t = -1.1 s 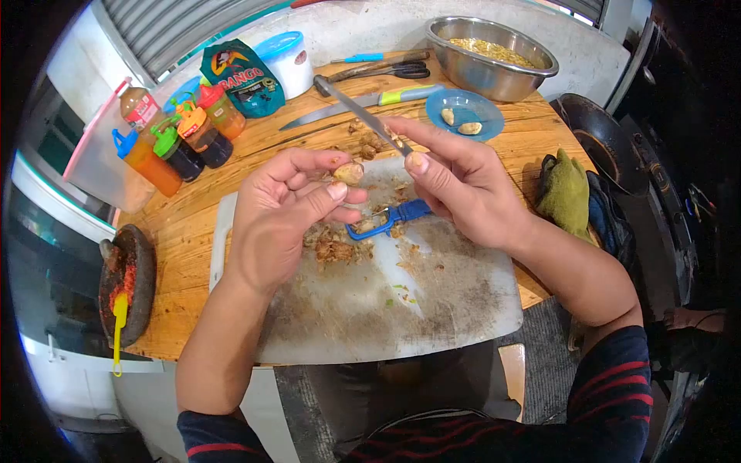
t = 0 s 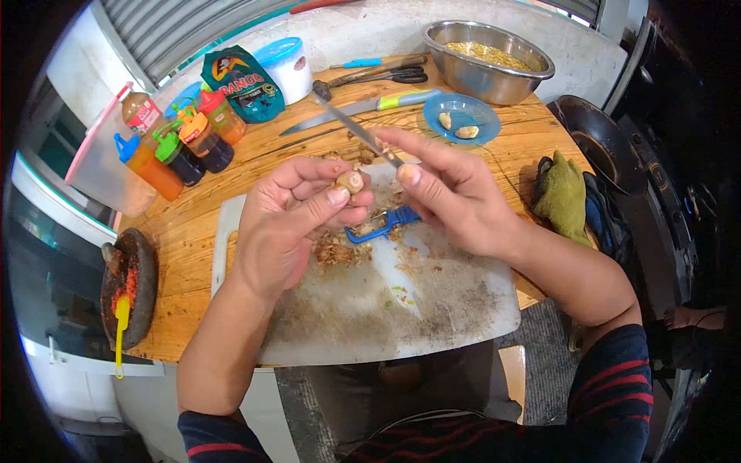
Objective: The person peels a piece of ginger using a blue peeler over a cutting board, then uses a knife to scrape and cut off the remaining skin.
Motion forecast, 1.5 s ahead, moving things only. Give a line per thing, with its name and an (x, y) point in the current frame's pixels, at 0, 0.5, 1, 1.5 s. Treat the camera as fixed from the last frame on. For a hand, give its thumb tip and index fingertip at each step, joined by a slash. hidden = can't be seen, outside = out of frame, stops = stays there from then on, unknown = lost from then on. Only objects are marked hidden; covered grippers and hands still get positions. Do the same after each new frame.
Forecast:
short steel knife with dark handle: (379, 149) (370, 202) stops
left hand: (340, 183)/(349, 166) (324, 191)/(337, 157) (338, 198)/(331, 158) (345, 203)/(333, 163)
right hand: (406, 177)/(381, 140) (392, 218)/(366, 159) (390, 219)/(367, 161) (392, 219)/(364, 167)

